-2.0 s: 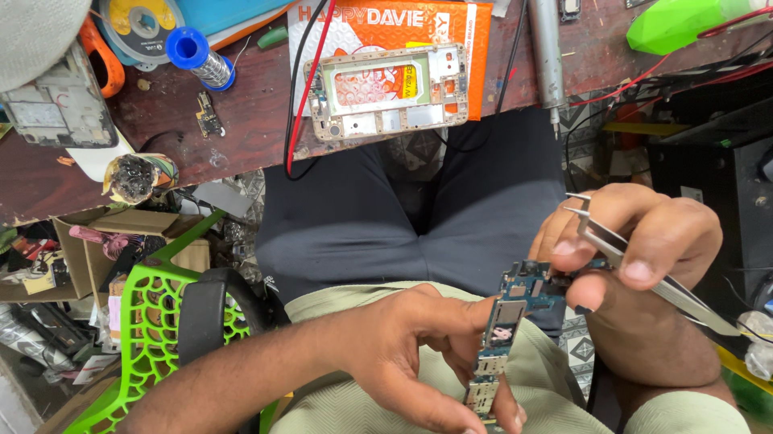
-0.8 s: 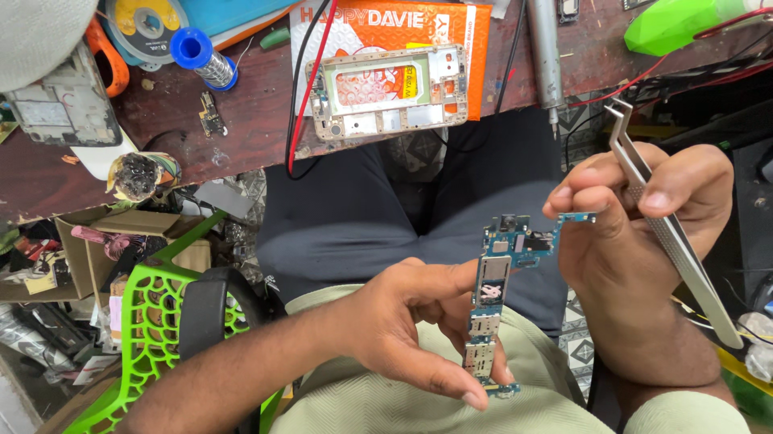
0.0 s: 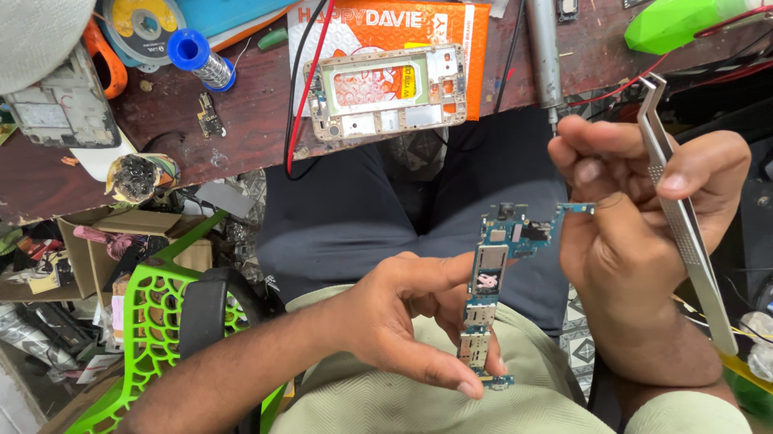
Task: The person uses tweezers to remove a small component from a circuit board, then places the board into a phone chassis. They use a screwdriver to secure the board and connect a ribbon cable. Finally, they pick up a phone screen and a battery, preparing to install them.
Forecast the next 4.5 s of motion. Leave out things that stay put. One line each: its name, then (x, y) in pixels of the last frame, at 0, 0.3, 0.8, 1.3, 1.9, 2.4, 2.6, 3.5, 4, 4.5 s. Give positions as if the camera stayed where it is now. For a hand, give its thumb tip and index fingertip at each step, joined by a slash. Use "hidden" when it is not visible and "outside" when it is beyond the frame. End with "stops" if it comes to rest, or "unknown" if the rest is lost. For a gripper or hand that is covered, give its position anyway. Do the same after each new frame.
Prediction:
blue phone circuit board: (486, 292) (481, 284) (481, 283) (513, 256) (463, 252) (437, 203) (438, 224) (440, 238) stops
metal tweezers with bent tips: (682, 217) (687, 212) (673, 222) (717, 236) (624, 222) (572, 227) (545, 245) (542, 235) (548, 242) (552, 239)
left hand: (466, 389)/(508, 255) (463, 383)/(501, 247) (464, 385)/(501, 246) (472, 338)/(506, 246) (432, 260)/(484, 220) (408, 204)/(427, 164) (424, 205)/(435, 182) (430, 211)/(424, 211) (430, 218)/(434, 187) (432, 214)/(393, 243)
right hand: (631, 164)/(660, 179) (641, 157)/(673, 175) (632, 167)/(665, 187) (671, 203)/(671, 196) (531, 197)/(600, 188) (481, 229)/(537, 214) (466, 261)/(514, 240) (463, 267)/(496, 229) stops

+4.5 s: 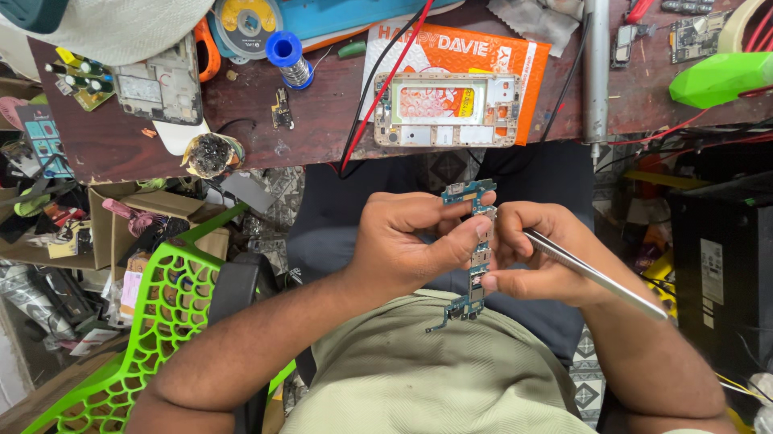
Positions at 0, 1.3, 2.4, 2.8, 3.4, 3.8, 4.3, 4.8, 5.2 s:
blue phone circuit board: (479, 254) (477, 247) (475, 224) (465, 220) (628, 131) (662, 111) (605, 99) (439, 159) (443, 151)
metal tweezers with bent tips: (583, 268) (574, 256) (571, 227) (577, 242) (684, 207) (687, 207) (659, 198) (499, 209) (501, 201)
gold phone chassis frame: (447, 108) (447, 108) (447, 108) (447, 108) (447, 108) (447, 108) (475, 112) (458, 121) (458, 119)
left hand: (479, 227)/(435, 250) (474, 220)/(477, 201) (465, 193)/(477, 180) (472, 235)/(475, 232) (408, 141)/(416, 115) (419, 148)/(384, 63) (438, 160)/(409, 72) (412, 163)/(402, 78) (413, 160)/(399, 78)
right hand: (492, 286)/(527, 254) (494, 279)/(526, 245) (496, 252)/(533, 222) (499, 260)/(557, 230) (610, 158)/(680, 172) (643, 140)/(692, 175) (591, 142)/(647, 166) (467, 173)/(494, 195) (469, 166)/(495, 188)

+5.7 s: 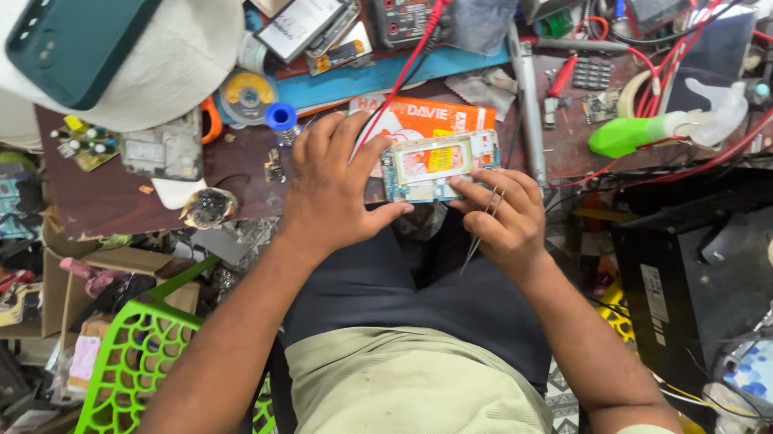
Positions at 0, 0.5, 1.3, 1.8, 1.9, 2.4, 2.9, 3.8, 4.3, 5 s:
blue phone circuit board: (430, 190) (432, 190) (432, 188) (433, 186) (433, 185) (436, 181) (434, 177) (431, 187) (457, 193) (519, 225)
metal tweezers with bent tips: (483, 227) (495, 229) (496, 229) (496, 225) (496, 224) (492, 219) (485, 228) (486, 234) (531, 267) (562, 298)
gold phone chassis frame: (441, 165) (441, 166) (442, 166) (440, 165) (440, 164) (442, 158) (440, 156) (435, 167) (449, 168) (514, 202)
left hand: (405, 212)/(385, 139) (402, 212)/(387, 136) (402, 211)/(388, 139) (403, 210)/(388, 138) (402, 209)/(389, 137) (403, 205)/(386, 137) (409, 190)/(387, 124) (411, 207)/(386, 139) (426, 219)/(383, 159) (451, 265)/(443, 200)
right hand: (454, 201)/(478, 222) (464, 201)/(487, 226) (472, 201)/(491, 225) (471, 207)/(487, 220) (472, 206)/(487, 219) (473, 205)/(487, 213) (465, 189)/(482, 209) (460, 212)/(491, 210) (495, 217)/(515, 237) (495, 246)/(537, 257)

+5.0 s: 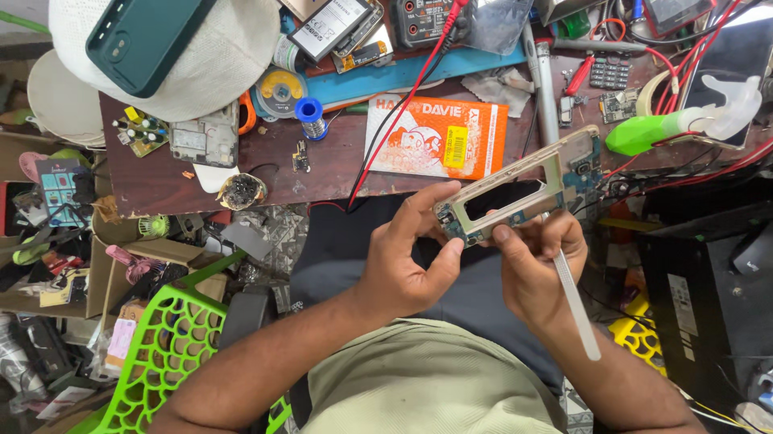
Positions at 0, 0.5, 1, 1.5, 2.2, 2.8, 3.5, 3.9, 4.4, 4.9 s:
blue phone circuit board: (525, 211) (520, 212) (526, 214) (526, 215) (524, 216) (526, 211) (528, 220) (531, 233) (530, 242) (534, 229)
metal tweezers with bent tips: (568, 285) (555, 288) (556, 292) (553, 292) (549, 294) (554, 291) (549, 297) (545, 307) (538, 317) (554, 305)
gold phone chassis frame: (519, 187) (516, 190) (521, 192) (519, 191) (518, 193) (521, 186) (523, 195) (527, 209) (528, 223) (529, 202)
left hand: (458, 246)/(452, 183) (450, 233)/(443, 185) (451, 233)/(445, 188) (449, 226)/(452, 210) (445, 222)/(449, 210) (462, 244)/(457, 195) (460, 242)/(456, 208) (459, 248)/(454, 211) (459, 246)/(454, 219) (463, 252)/(459, 217)
right hand: (503, 234)/(544, 245) (496, 236)/(536, 247) (497, 236)/(540, 252) (496, 236)/(539, 253) (495, 236)/(534, 254) (498, 232)/(539, 250) (496, 237)/(535, 255) (495, 249)/(533, 265) (494, 253)/(531, 272) (499, 246)/(540, 261)

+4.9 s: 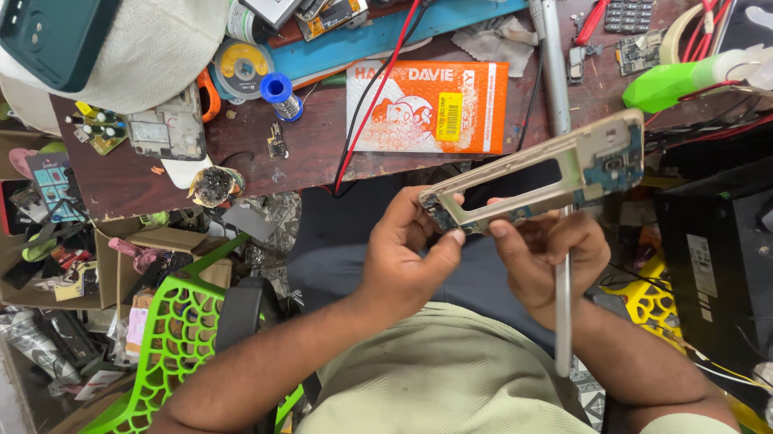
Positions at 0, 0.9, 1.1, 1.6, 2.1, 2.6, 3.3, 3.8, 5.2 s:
blue phone circuit board: (540, 206) (546, 199) (549, 201) (561, 223) (564, 223) (548, 194) (503, 195) (458, 223) (420, 176)
metal tweezers with bent tips: (564, 289) (569, 281) (568, 281) (562, 301) (560, 302) (576, 274) (560, 262) (525, 267) (613, 52)
gold phone chassis frame: (534, 176) (538, 175) (542, 178) (558, 201) (561, 201) (535, 166) (477, 192) (434, 231) (399, 179)
left hand: (461, 236)/(454, 198) (464, 244)/(461, 206) (462, 245)/(461, 212) (460, 248)/(464, 212) (463, 245)/(465, 219) (463, 252)/(467, 206) (456, 231)/(448, 193) (426, 186)/(427, 172) (398, 160)/(402, 146)
right hand: (501, 227)/(547, 241) (507, 230)/(551, 241) (506, 231)/(553, 237) (508, 240)/(553, 252) (509, 239)/(552, 254) (511, 221)/(561, 234) (494, 237)/(535, 240) (468, 252)/(504, 248) (591, 113)/(623, 57)

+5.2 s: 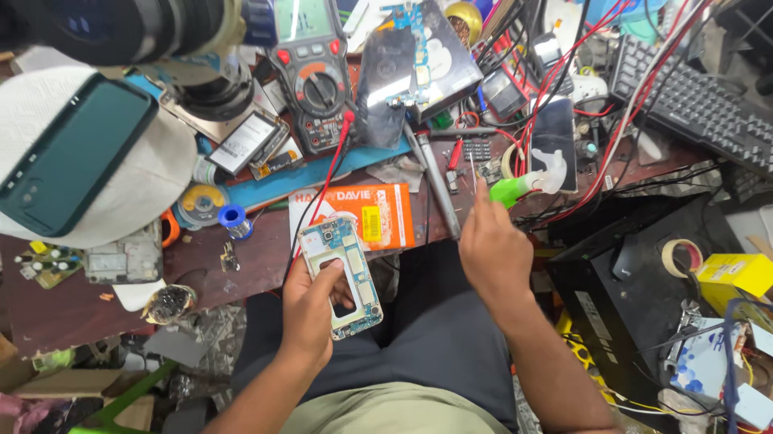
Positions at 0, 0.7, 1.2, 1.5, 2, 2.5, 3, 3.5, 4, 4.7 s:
blue phone circuit board: (358, 272) (370, 269) (384, 277) (403, 285) (404, 226) (373, 232) stops
metal tweezers with bent tips: (473, 175) (478, 163) (482, 155) stops
gold phone chassis frame: (341, 277) (354, 276) (368, 285) (389, 293) (391, 219) (371, 218) stops
blue precision screwdriver: (481, 96) (481, 69) (443, 147) (493, 178) (473, 216) (460, 223) (450, 216) (477, 217) (458, 272) (451, 288)
left hand: (338, 262)/(340, 250) (346, 266)/(347, 255) (366, 277)/(357, 257) (420, 306)/(398, 271) (401, 255)/(391, 188) (327, 255)/(331, 240) (283, 242)/(277, 247) (352, 264)/(341, 262) (376, 274)/(381, 277) (381, 281)/(385, 283)
right hand: (471, 213)/(480, 177) (482, 75)/(491, 79) (453, 158)/(458, 143) (476, 184)/(484, 168) (487, 203)/(512, 175) (477, 217)/(502, 195) (463, 209)/(489, 196) (483, 219)/(537, 204) (465, 280)/(516, 267) (453, 299)/(503, 297)

